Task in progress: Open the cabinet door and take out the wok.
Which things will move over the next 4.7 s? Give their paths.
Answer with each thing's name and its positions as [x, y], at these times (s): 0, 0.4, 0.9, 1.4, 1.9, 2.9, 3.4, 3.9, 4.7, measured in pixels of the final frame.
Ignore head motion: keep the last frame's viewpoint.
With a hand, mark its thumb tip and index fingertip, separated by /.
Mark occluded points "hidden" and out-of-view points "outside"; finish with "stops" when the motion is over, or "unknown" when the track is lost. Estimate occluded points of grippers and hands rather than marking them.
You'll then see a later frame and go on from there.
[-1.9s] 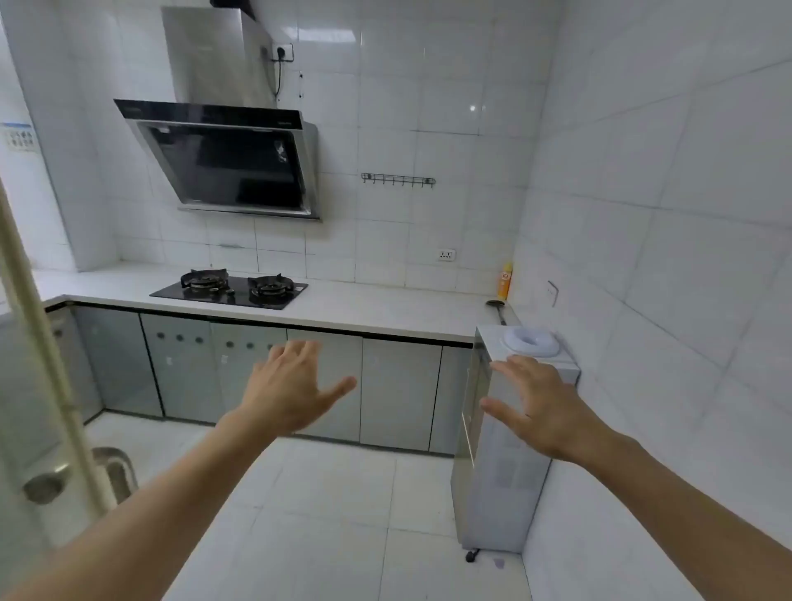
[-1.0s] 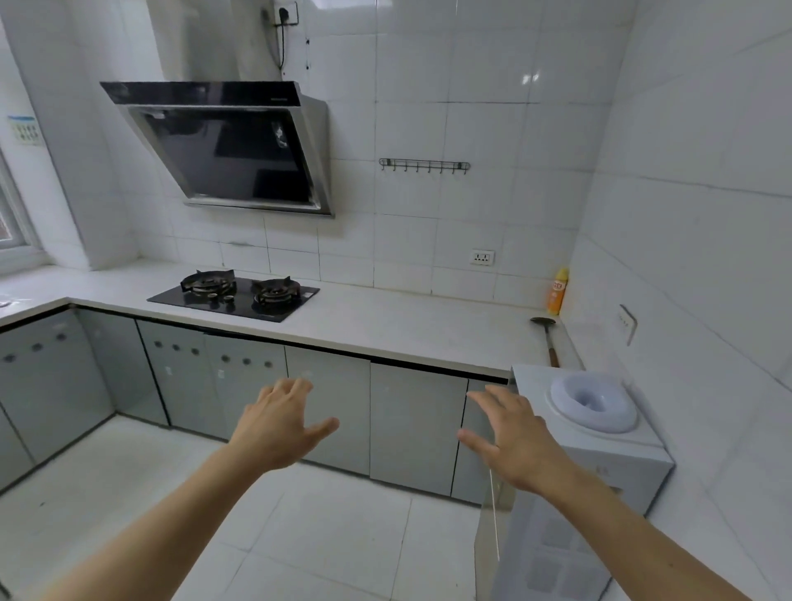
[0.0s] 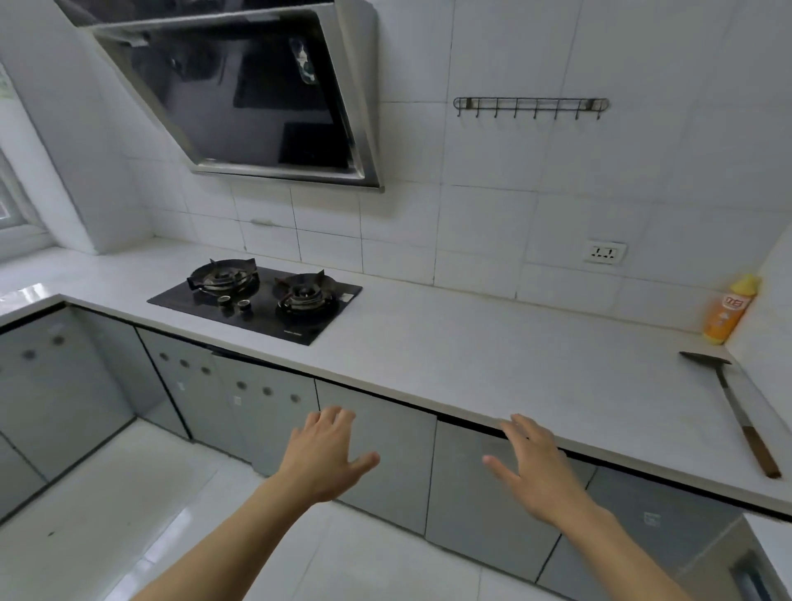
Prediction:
gray cabinet door with black trim: [493, 506] [493, 506] [493, 506] [493, 506] [484, 499] [517, 531] [531, 558] [562, 586] [569, 585]
left hand: [380, 450]/[354, 406] [408, 379]/[387, 354] [428, 376]/[422, 360] [411, 399]/[416, 383] [405, 408]/[413, 390] [401, 417]/[409, 394] [408, 437]/[422, 403] [443, 445]/[453, 420] [451, 443]/[454, 419]
right hand: [487, 449]/[498, 414] [484, 395]/[492, 375] [486, 405]/[498, 406] [494, 423]/[467, 427] [473, 429]/[453, 422] [454, 495]/[462, 498] [489, 563]/[505, 543] [539, 599]/[564, 588] [561, 551]/[589, 549]

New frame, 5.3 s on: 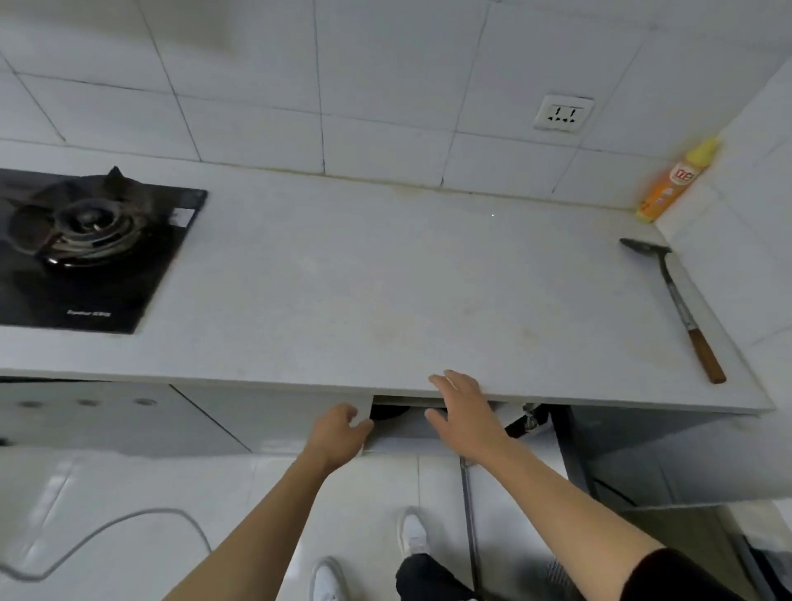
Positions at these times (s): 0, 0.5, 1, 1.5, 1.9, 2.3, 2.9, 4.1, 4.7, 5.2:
gray cabinet door with black trim: [278, 419] [283, 411] [278, 421] [241, 455] [213, 462] [186, 502] [176, 500] [143, 466] stops
left hand: [369, 421]/[360, 425] [328, 375]/[359, 378] [350, 418]/[349, 423] [291, 543]/[273, 535] outside/[210, 588] outside [158, 594]/[92, 587] [262, 511]/[241, 487] [345, 502]/[331, 473] [369, 467]/[362, 445]
right hand: [428, 407]/[434, 374] [421, 405]/[409, 370] [416, 415]/[407, 371] [367, 433]/[354, 380] [341, 425]/[334, 373] [338, 434]/[333, 373] [348, 422]/[342, 362] [399, 473]/[399, 431] [441, 503]/[448, 470] [409, 477]/[419, 454]

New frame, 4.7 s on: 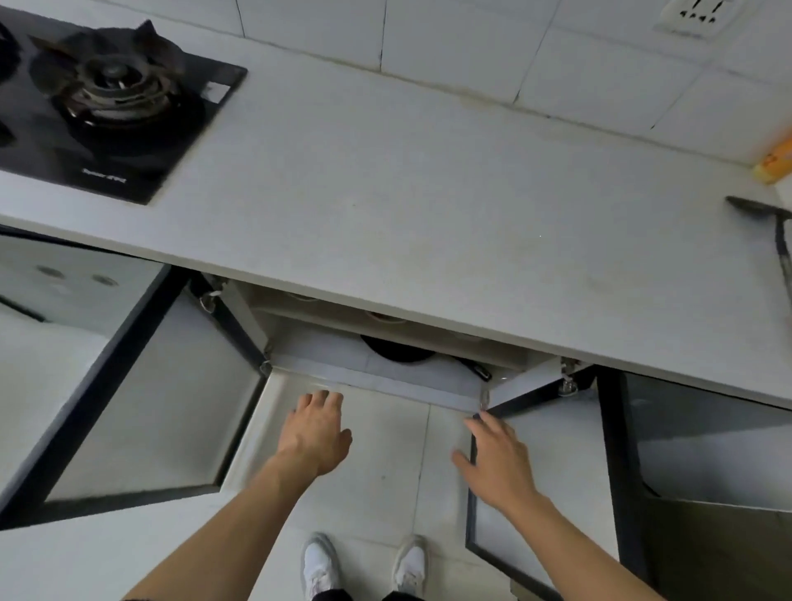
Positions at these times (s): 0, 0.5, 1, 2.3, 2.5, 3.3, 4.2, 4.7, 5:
black wok with long handle: [398, 348] [398, 348] [398, 348] [392, 354] [386, 360] [382, 362] [369, 418] [355, 519] outside
left hand: [350, 425]/[338, 393] [380, 402]/[375, 379] [395, 387]/[397, 367] [376, 393]/[383, 380] [368, 398]/[375, 387] [344, 402]/[356, 396] [313, 471]/[341, 454] outside/[310, 598] outside
right hand: [456, 446]/[468, 415] [420, 419]/[434, 399] [415, 385]/[429, 369] [416, 392]/[426, 372] [419, 403]/[424, 380] [437, 410]/[426, 394] [472, 463]/[443, 441] [526, 543]/[482, 519] outside

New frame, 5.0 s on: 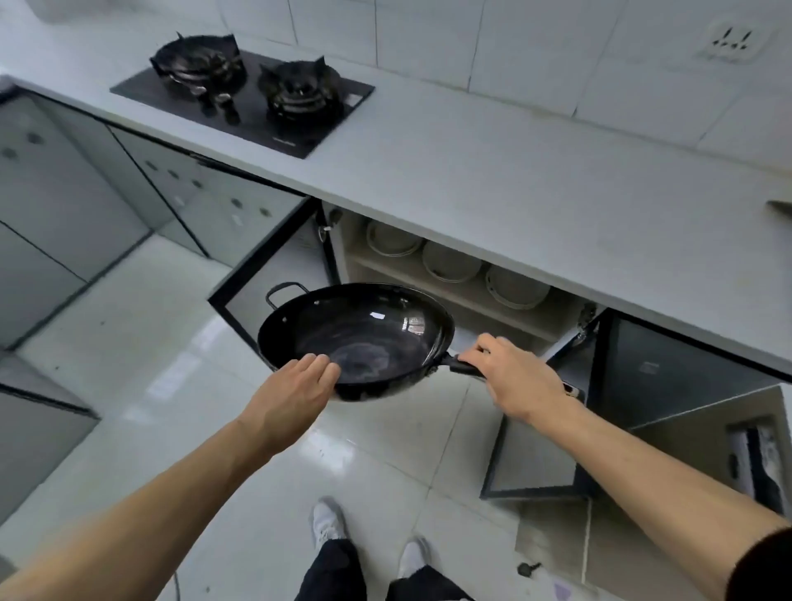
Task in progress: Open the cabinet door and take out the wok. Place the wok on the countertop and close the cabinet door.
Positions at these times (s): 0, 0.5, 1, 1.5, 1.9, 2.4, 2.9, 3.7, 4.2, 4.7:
gray cabinet door with black trim: [278, 273] [278, 273] [278, 273] [278, 273] [278, 273] [278, 273] [278, 273] [278, 273] [278, 273] [271, 208]
black wok with long handle: [356, 338] [227, 276] [219, 170] [307, 116] [351, 101] [376, 99] [396, 92] [400, 105] stops
left hand: [306, 400]/[321, 392] [157, 357]/[167, 356] [148, 230]/[150, 229] [258, 153]/[259, 146] [305, 132]/[307, 120] [335, 121]/[337, 114] [361, 118]/[363, 110] [362, 150]/[367, 135] [318, 178]/[323, 170] [285, 225]/[286, 213]
right hand: [497, 380]/[461, 359] [410, 321]/[366, 295] [381, 221]/[342, 195] [431, 163]/[402, 136] [452, 141]/[427, 118] [461, 136]/[442, 118] [478, 130]/[461, 115] [460, 162]/[462, 143] [419, 205]/[429, 191] [406, 231]/[417, 207]

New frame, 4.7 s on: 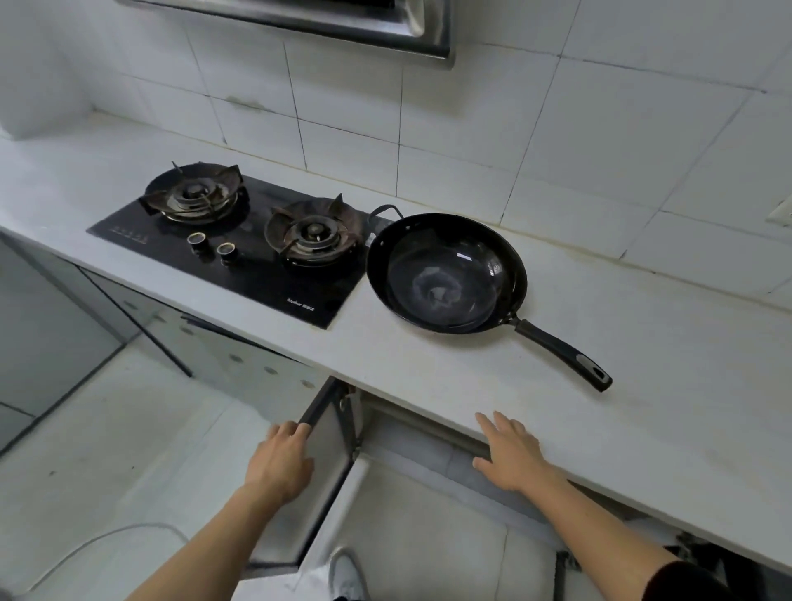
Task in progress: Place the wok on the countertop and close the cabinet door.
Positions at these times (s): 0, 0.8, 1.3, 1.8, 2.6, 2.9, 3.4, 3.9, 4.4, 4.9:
gray cabinet door with black trim: [631, 576] [631, 576] [631, 576] [631, 576] [631, 576] [631, 576] [631, 576] [631, 576] [631, 576] outside
gray cabinet door with black trim: [303, 483] [303, 484] [335, 488] [402, 461] [402, 433] [405, 441] stops
left hand: [311, 455]/[309, 427] [284, 501]/[272, 474] [329, 506]/[321, 487] [407, 469]/[422, 463] [449, 417]/[453, 411] [450, 420]/[456, 414] [473, 478]/[458, 456] [538, 482]/[527, 462] [604, 526]/[627, 481] [580, 520]/[595, 480]
right hand: [473, 457]/[479, 411] [481, 466]/[477, 415] [484, 465]/[479, 414] [502, 465]/[481, 412] [513, 468]/[484, 411] [514, 468]/[484, 411] [510, 468]/[489, 413] [645, 579]/[656, 526] outside outside

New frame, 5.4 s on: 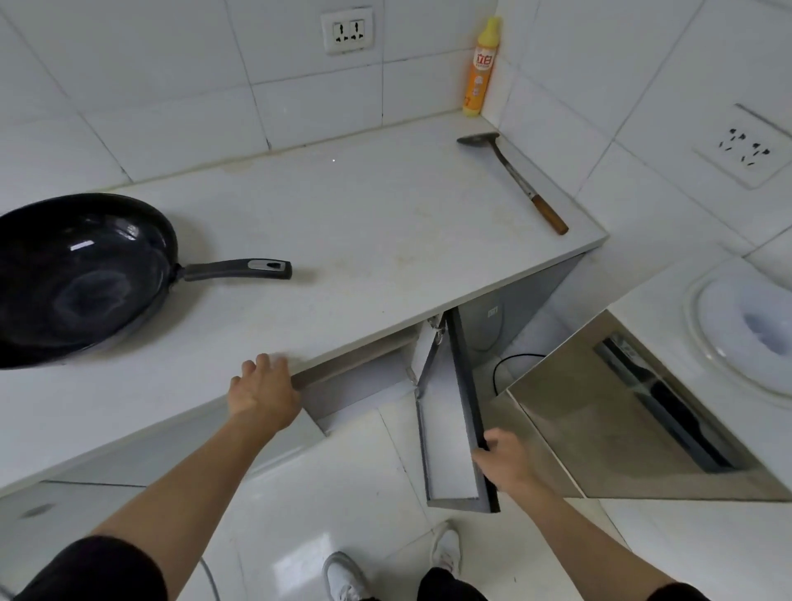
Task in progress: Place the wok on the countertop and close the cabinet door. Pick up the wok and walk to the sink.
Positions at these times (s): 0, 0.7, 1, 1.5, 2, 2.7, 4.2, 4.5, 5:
gray cabinet door with black trim: [453, 421] [381, 391] [372, 382] [350, 379] [347, 375] [343, 366] hidden hidden hidden
black wok with long handle: [72, 280] [72, 280] [72, 280] [72, 280] [72, 280] [72, 280] [96, 296] [104, 301] [103, 307]
left hand: [288, 386]/[281, 367] [202, 423]/[197, 389] [198, 439]/[199, 398] [188, 436]/[195, 391] [194, 437]/[198, 401] [165, 383]/[157, 358] outside outside outside
right hand: [478, 457]/[483, 459] [364, 378]/[359, 406] [367, 362]/[344, 392] [358, 349]/[327, 365] [361, 344]/[324, 360] [255, 330]/[254, 336] [202, 273]/[164, 241] [211, 270]/[170, 237] [209, 253]/[165, 230]

